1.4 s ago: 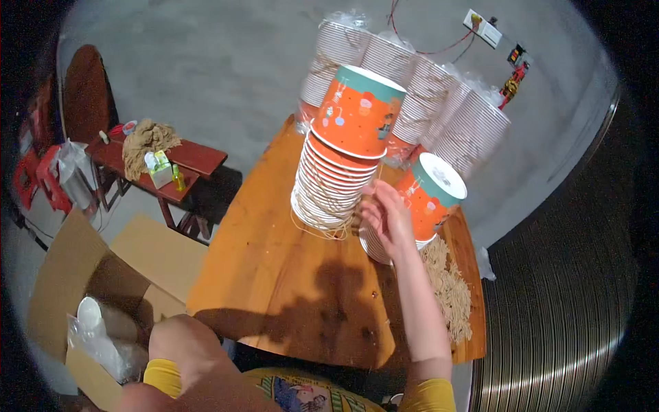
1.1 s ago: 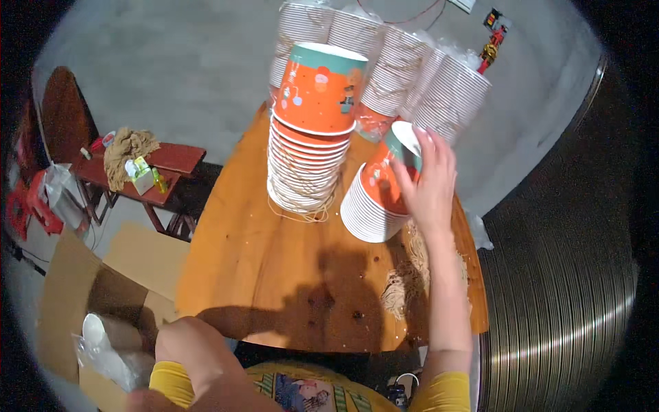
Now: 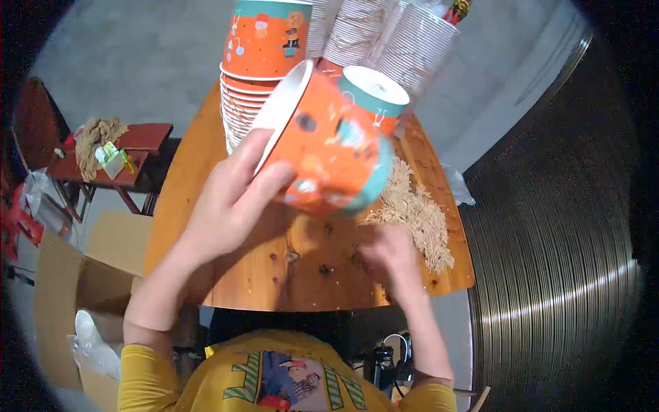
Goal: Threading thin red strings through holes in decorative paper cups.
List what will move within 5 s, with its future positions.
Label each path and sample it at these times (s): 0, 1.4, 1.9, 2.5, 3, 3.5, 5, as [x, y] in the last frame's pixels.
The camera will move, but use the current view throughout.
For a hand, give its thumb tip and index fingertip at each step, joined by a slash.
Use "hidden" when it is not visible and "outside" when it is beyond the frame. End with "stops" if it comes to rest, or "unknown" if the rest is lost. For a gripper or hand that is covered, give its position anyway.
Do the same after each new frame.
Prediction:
orange and teal paper cup: [319, 142] [275, 201] [287, 202] [292, 199] stops
left hand: [285, 168]/[292, 138] [254, 224]/[270, 209] [270, 233]/[288, 212] [289, 241]/[303, 221] [289, 239]/[302, 220] [288, 243]/[300, 224] [301, 250]/[317, 230]
right hand: [372, 245]/[372, 230] [293, 229]/[297, 228] [299, 224]/[303, 223] [315, 244]/[321, 239] [305, 249]/[311, 241] [398, 212]/[396, 216] [329, 250]/[332, 251]

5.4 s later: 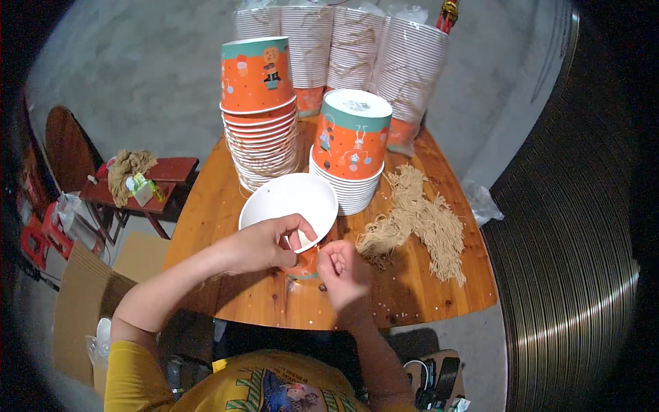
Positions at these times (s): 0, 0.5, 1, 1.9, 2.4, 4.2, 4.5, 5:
orange and teal paper cup: [291, 219] [294, 222] [294, 226] [305, 229] [309, 232] [319, 229] stops
thin tan string: [318, 248] [324, 254] [331, 260] [340, 257] [348, 265] [354, 256] [353, 253] [354, 251]
left hand: [295, 267]/[311, 245] [310, 256]/[323, 251] [328, 253]/[321, 254] [335, 253]/[342, 251] [344, 258]/[348, 259] [353, 260]/[357, 250] [345, 262]/[356, 245] [340, 258]/[353, 235]
right hand: [320, 255]/[324, 254] [323, 259]/[326, 259] [331, 261]/[331, 266] [342, 280]/[344, 277] [341, 296]/[341, 289] [359, 268]/[361, 266] [359, 260]/[365, 255] [360, 253]/[361, 249]

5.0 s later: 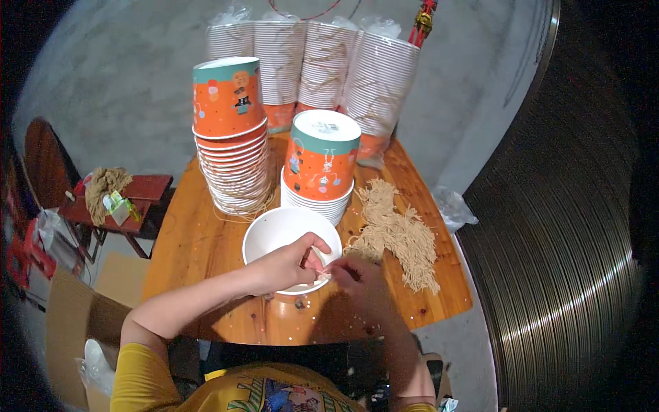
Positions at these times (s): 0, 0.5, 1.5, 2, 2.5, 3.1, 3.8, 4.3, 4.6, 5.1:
thin tan string: [326, 270] [306, 269] [306, 274] [305, 274] [315, 272] [316, 272] [314, 273] [320, 273] [318, 270] [310, 274]
left hand: [313, 278]/[324, 255] [298, 275]/[312, 252] [301, 272]/[298, 269] [301, 276]/[299, 269] [305, 279]/[309, 257] [310, 279]/[312, 257] [311, 279]/[316, 256] [310, 276]/[309, 272] [305, 270]/[303, 268] [304, 270]/[298, 268]
right hand: [333, 271]/[333, 267] [310, 274]/[316, 273] [309, 281]/[319, 278] [315, 278]/[319, 279] [318, 277]/[324, 270] [323, 275]/[327, 271] [321, 274]/[324, 272] [332, 267]/[330, 267] [333, 273]/[333, 271] [316, 279]/[320, 276]

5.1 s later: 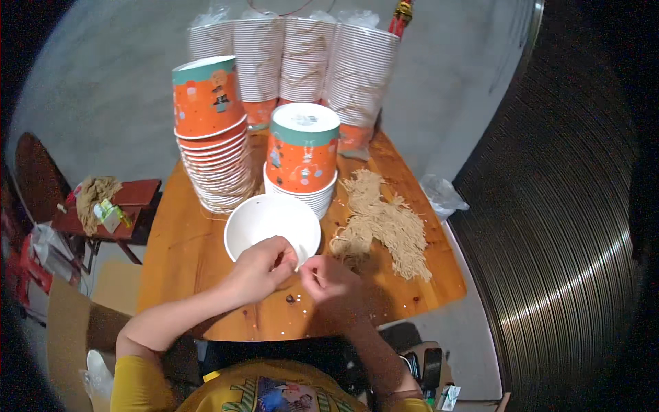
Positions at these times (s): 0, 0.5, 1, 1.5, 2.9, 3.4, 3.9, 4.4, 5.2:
orange and teal paper cup: [273, 236] [279, 242] [272, 248] [275, 245] [242, 251] stops
thin tan string: [299, 268] [291, 282] [253, 265] [260, 260] [290, 240] [293, 265] [292, 252] [295, 248] [271, 250]
left hand: [292, 264]/[287, 262] [279, 284]/[273, 277] [261, 276]/[251, 276] [248, 287]/[247, 276] [293, 258]/[292, 263] [291, 261]/[283, 266] [274, 270]/[269, 269] [295, 257]/[289, 259] [270, 269]/[273, 263]
right hand: [305, 272]/[309, 269] [309, 286]/[312, 280] [264, 264]/[269, 260] [273, 249]/[279, 247] [327, 247]/[322, 228] [302, 261]/[301, 246] [325, 238]/[326, 237] [309, 257]/[311, 254] [291, 278]/[296, 273]

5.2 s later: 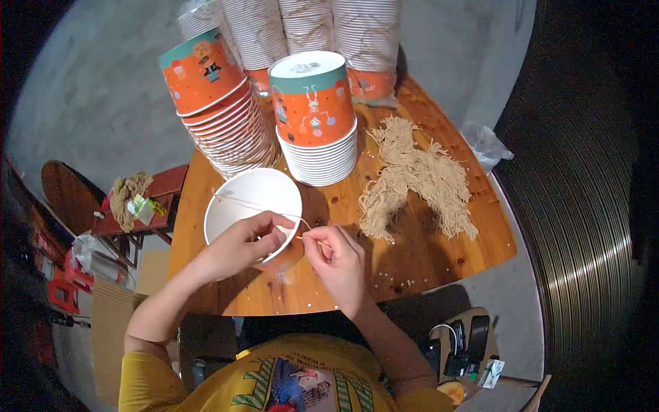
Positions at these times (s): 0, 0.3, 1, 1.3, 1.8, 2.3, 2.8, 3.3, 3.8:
orange and teal paper cup: [253, 218] [254, 218] [257, 222] [264, 226] [264, 223] [268, 222] [274, 221] stops
thin tan string: [283, 214] [283, 214] [306, 209] [310, 229] [309, 222] [310, 216] [316, 220] [316, 219] [275, 208]
left hand: [283, 236]/[289, 228] [282, 238]/[290, 228] [284, 212]/[284, 215] [300, 227]/[307, 220] [309, 225]/[315, 217] [306, 228]/[297, 174] [307, 237]/[304, 181] [315, 231]/[318, 222] [330, 228]/[327, 229]
right hand: [308, 243]/[313, 237] [304, 239]/[310, 236] [321, 237]/[320, 230] [320, 238]/[325, 238] [319, 236]/[324, 235] [318, 230]/[317, 219] [337, 205]/[335, 206] [325, 214]/[324, 215] [331, 220]/[328, 213]

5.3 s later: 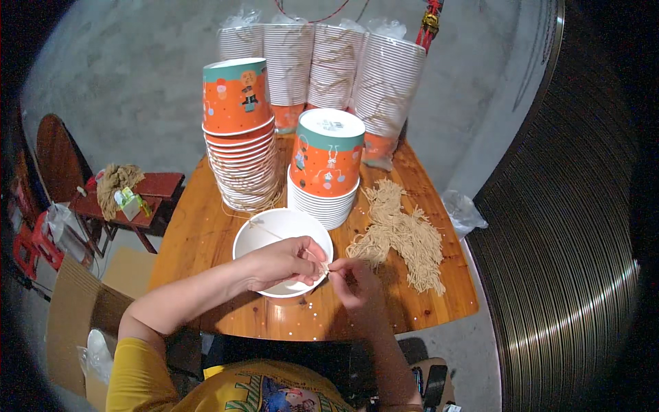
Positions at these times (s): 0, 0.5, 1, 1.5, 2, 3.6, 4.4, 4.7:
left hand: [318, 273]/[323, 261] [314, 273]/[320, 252] [315, 282]/[318, 274] [316, 272]/[315, 269] [314, 274]/[310, 270] [323, 278]/[326, 255] [321, 276]/[324, 267] [320, 273]/[319, 270]
right hand: [334, 274]/[335, 268] [323, 276]/[329, 274] [324, 274]/[331, 275] [325, 277]/[334, 279] [322, 282]/[332, 284] [332, 275]/[334, 270] [336, 279]/[340, 276] [338, 279]/[342, 276]

